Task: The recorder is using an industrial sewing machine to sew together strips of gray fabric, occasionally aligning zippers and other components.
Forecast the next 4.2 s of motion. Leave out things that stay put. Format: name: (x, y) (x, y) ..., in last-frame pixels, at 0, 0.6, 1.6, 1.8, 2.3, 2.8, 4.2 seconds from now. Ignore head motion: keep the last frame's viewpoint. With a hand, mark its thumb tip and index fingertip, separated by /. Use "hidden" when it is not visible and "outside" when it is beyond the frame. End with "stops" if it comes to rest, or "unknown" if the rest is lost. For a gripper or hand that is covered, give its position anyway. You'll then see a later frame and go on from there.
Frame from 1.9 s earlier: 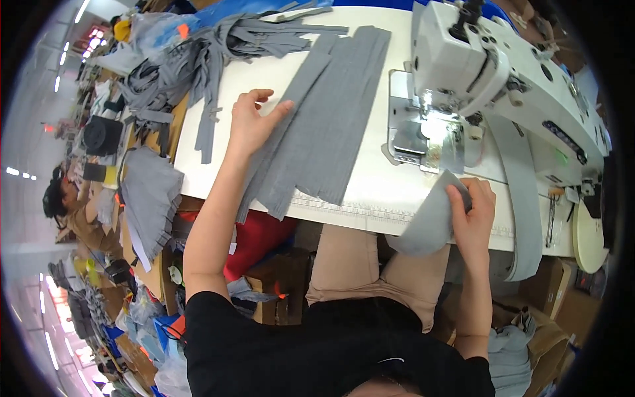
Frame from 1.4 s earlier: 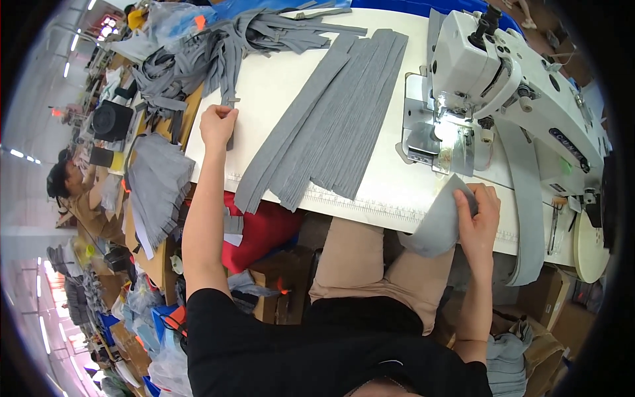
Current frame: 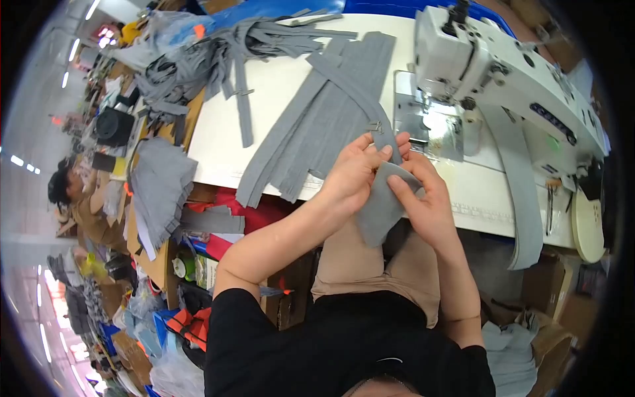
wide light gray fabric panel: (379, 213) (405, 244) (451, 220) (450, 214) (464, 200) (471, 206) (449, 194)
gray zipper: (369, 107) (414, 165) (428, 237) (432, 230) (437, 219) (440, 209) (424, 188)
left hand: (387, 143)/(390, 131) (411, 149)/(421, 153) (425, 230)/(421, 227) (429, 222)/(427, 213) (433, 195)/(430, 198) (432, 193)/(436, 190) (395, 110)/(404, 92)
right hand: (396, 180)/(398, 176) (415, 243)/(416, 236) (451, 222)/(459, 212) (448, 220)/(459, 215) (456, 231)/(465, 227) (453, 196)/(460, 202) (430, 125)/(439, 122)

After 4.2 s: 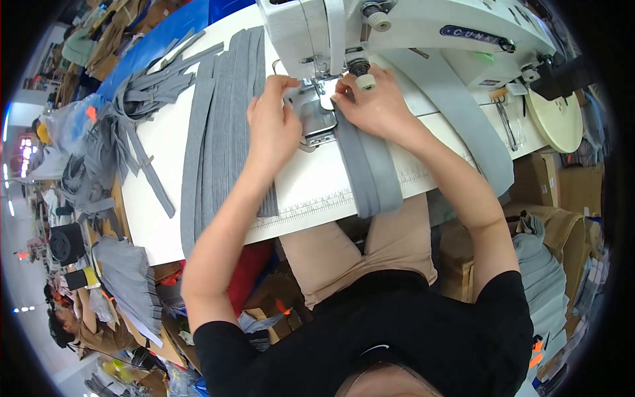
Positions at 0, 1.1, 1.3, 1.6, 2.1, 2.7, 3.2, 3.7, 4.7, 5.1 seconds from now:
narrow gray fabric strip: (195, 164) (201, 160) (201, 162) (195, 166) (341, 202) (366, 204) (362, 197) (335, 136) (348, 176) (346, 171)
left hand: (288, 106)/(289, 83) (206, 126)/(189, 118) (206, 127)/(189, 118) (201, 122)/(188, 122) (274, 101)/(282, 112) (343, 154)/(345, 150) (335, 138)/(338, 132) (313, 138)/(316, 117) (313, 134)/(319, 115) (313, 96)/(308, 93)
right hand: (335, 100)/(345, 91) (343, 91)/(356, 81) (360, 101)/(372, 82) (351, 125)/(359, 101) (357, 231)/(359, 232) (360, 168)/(363, 158) (353, 168)/(356, 166) (328, 137)/(343, 132) (337, 123)/(347, 119) (334, 124)/(346, 122)

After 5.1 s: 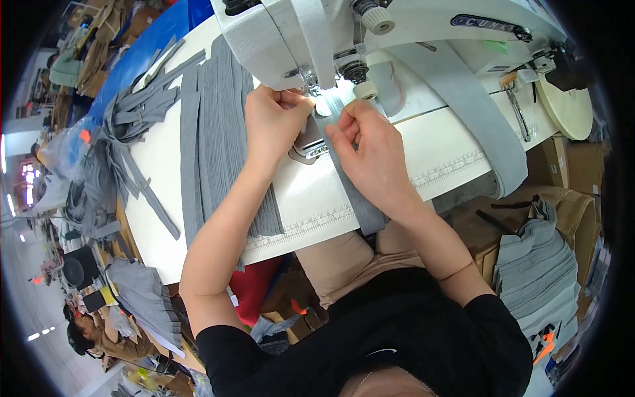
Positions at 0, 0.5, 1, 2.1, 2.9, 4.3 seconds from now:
wide light gray fabric panel: (381, 209) (381, 209) (381, 209) (381, 209) (381, 209) (433, 291)
gray zipper: hidden hidden hidden (358, 184) (368, 194) (375, 220)
narrow gray fabric strip: (350, 184) (348, 188) (345, 188) (315, 196) (340, 197) (353, 225)
left hand: (307, 99)/(302, 96) (306, 97)/(300, 89) (303, 98)/(298, 94) (303, 193)/(320, 195) (366, 230)/(368, 216) (386, 263)/(384, 264)
right hand: (334, 130)/(346, 127) (331, 125)/(348, 121) (328, 124)/(343, 120) (370, 243)/(388, 243) (392, 254)/(402, 254) (397, 293)/(393, 286)

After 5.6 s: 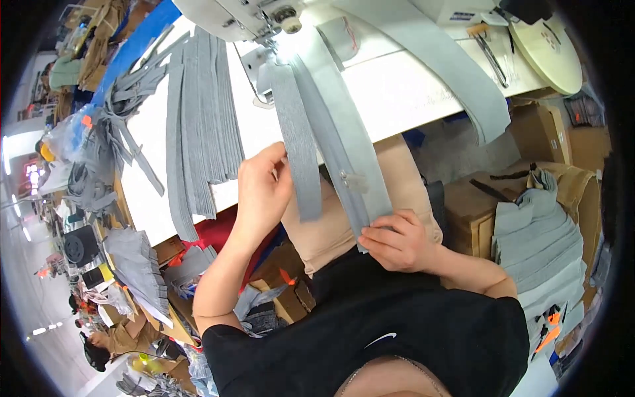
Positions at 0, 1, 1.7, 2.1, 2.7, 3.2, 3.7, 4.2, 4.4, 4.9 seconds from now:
wide light gray fabric panel: (352, 134) (347, 123) (336, 105) (329, 90) (328, 82) (321, 69) (320, 67) (320, 64) (317, 60) (306, 53)
gray zipper: (332, 154) (330, 141) (319, 118) (313, 103) (311, 94) (304, 82) (303, 77) (300, 72) (297, 65) (294, 58)
narrow gray fabric strip: (298, 139) (302, 117) (301, 122) (298, 118) (299, 109) (296, 95) (294, 90) (294, 85) (290, 78) (287, 68)
left hand: (294, 164)/(298, 160) (278, 93)/(281, 84) (279, 91)/(278, 82) (279, 92)/(279, 83) (280, 93)/(280, 82) (282, 92)/(281, 80) (282, 90)/(282, 77) (281, 91)/(282, 78) (282, 91)/(283, 77) (288, 89)/(287, 78)
right hand: (372, 245)/(365, 238) (368, 242)/(357, 234) (355, 214)/(342, 205) (343, 184)/(330, 171) (336, 160)/(327, 145) (321, 130)/(318, 120) (320, 119)/(313, 109) (325, 116)/(313, 101) (328, 112)/(312, 97) (332, 111)/(312, 98)

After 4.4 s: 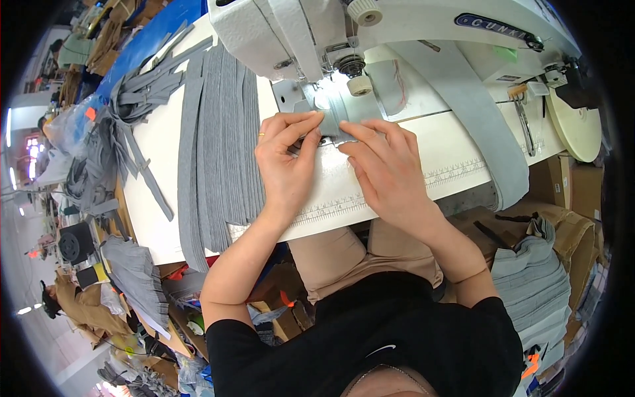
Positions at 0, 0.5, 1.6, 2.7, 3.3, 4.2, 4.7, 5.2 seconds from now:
wide light gray fabric panel: (361, 105) (350, 94) hidden hidden hidden hidden hidden hidden
wide light gray fabric panel: hidden hidden (421, 101) (393, 190) (394, 189) (294, 231) (372, 264) (392, 205)
gray zipper: (143, 167) (143, 167) (143, 167) (143, 167) (143, 167) (211, 148) (285, 209) (369, 227)
left hand: (317, 132)/(321, 117) (325, 132)/(325, 120) (389, 154)/(396, 151) (180, 163)/(169, 164) (171, 159)/(161, 159) (266, 148)/(271, 135) (239, 139)/(252, 134) (358, 207)/(363, 203)
right hand: (364, 165)/(351, 147) (368, 164)/(351, 148) (457, 141)/(467, 146) (406, 156)/(414, 152) (406, 157)/(414, 151) (291, 222)/(290, 210) (373, 267)/(378, 258) (395, 200)/(400, 196)

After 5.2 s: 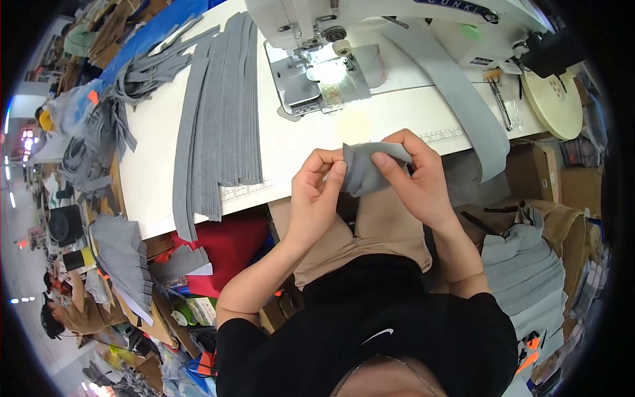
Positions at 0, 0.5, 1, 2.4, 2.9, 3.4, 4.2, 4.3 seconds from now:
wide light gray fabric panel: (375, 164) (372, 151) (381, 148) (369, 143) (379, 157) (371, 151) (373, 146) (374, 145)
gray zipper: (353, 174) (354, 161) (356, 164) (363, 164) (362, 159) (348, 148) (353, 141) (354, 141)
left hand: (343, 166)/(348, 164) (341, 164)/(343, 157) (343, 162)/(345, 155) (354, 155)/(353, 142) (352, 148)/(351, 140) (338, 128)/(335, 119) (330, 128)/(311, 104) (331, 128)/(313, 105)
right hand: (377, 157)/(382, 154) (380, 163)/(395, 146) (340, 207)/(339, 187) (368, 149)/(380, 150) (368, 131)/(374, 122) (344, 111)/(352, 111) (323, 66)/(339, 57) (324, 64)/(342, 55)

